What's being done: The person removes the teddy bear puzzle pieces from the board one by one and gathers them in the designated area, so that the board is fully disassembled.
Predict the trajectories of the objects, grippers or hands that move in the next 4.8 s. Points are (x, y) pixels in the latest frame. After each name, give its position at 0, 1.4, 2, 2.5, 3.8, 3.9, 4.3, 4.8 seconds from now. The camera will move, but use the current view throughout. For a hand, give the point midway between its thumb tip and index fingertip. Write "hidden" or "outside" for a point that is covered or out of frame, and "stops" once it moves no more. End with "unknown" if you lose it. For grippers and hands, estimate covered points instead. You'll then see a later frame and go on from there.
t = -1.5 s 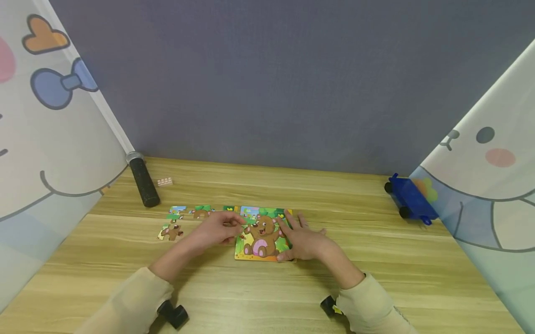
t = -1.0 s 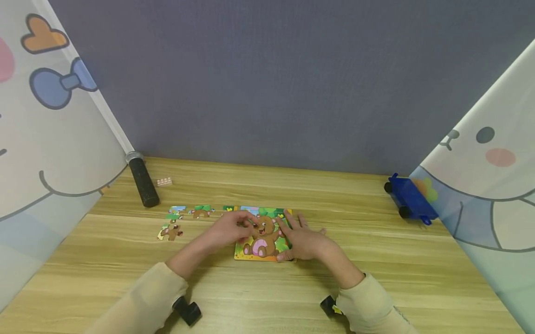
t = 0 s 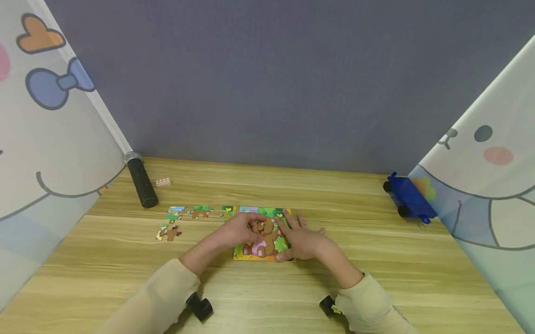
brown puzzle piece with bear's mouth and chest: (266, 229) (265, 226) (262, 226) (248, 228) (205, 232) (203, 232) (197, 233) (196, 231)
left hand: (264, 233) (262, 226) (255, 219) (241, 223) (199, 228) (197, 227) (190, 228) (189, 227)

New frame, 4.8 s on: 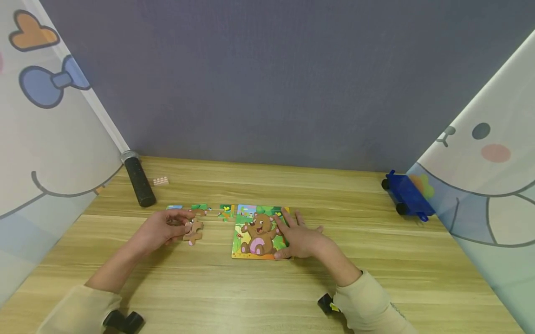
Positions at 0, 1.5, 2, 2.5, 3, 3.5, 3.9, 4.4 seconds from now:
left hand: (187, 226) (229, 229) (250, 234) (261, 233) (271, 231) stops

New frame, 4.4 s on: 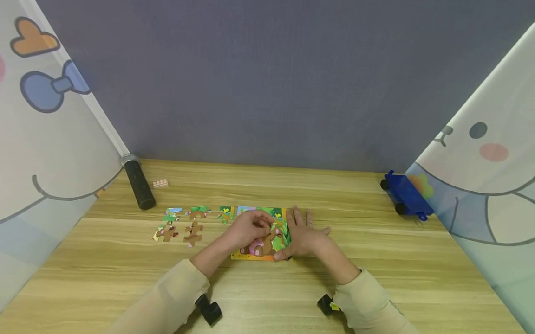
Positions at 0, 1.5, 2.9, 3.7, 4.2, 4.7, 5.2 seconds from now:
puzzle piece with bear's paw and green leaves: (279, 229) (264, 225) (224, 227) (221, 230) (222, 233) (222, 233) hidden
left hand: (271, 230) (252, 224) (212, 227) (209, 229) (209, 230) (220, 234) (236, 240)

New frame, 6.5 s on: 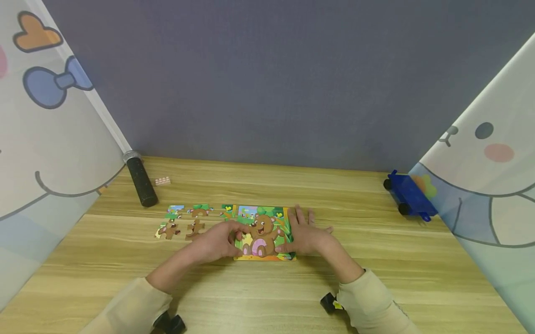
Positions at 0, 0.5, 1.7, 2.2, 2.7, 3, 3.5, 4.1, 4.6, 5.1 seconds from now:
yellow corner puzzle piece with bear's foot: (245, 248) (245, 245) (239, 238) (223, 239) (207, 241) (195, 242) (175, 247) (157, 253) (154, 256) (154, 256)
left hand: (244, 248) (244, 247) (233, 235) (217, 234) (198, 236) (188, 238) (168, 241) (154, 246) (149, 245) (173, 241)

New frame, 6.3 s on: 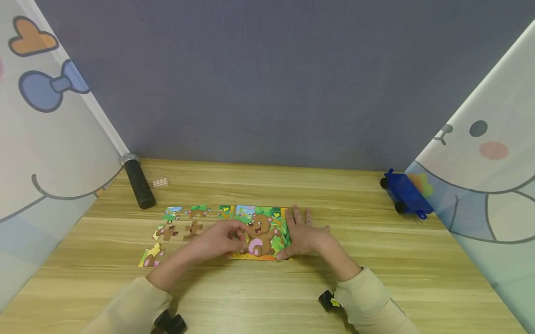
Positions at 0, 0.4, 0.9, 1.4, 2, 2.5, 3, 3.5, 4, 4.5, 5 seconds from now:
puzzle piece with bear's pink belly and leg: (262, 249) (262, 249) (261, 248) (262, 247) (260, 246) (244, 243) (224, 244) (210, 247) (194, 251) (185, 256) (184, 258)
left hand: (246, 246) (252, 251) (252, 251) (252, 249) (250, 247) (233, 244) (214, 243) (197, 247) (182, 250) (173, 256) (172, 254)

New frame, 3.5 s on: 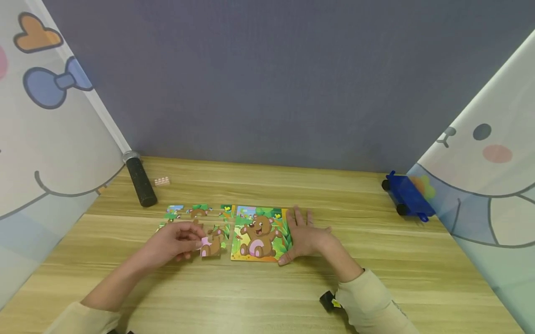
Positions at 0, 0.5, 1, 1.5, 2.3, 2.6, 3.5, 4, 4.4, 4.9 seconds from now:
puzzle piece with bear's pink belly and leg: (211, 246) (196, 250) (186, 255) stops
left hand: (198, 246) (183, 249) (174, 255) (173, 253) (205, 249) (222, 249) (264, 251) (276, 248) stops

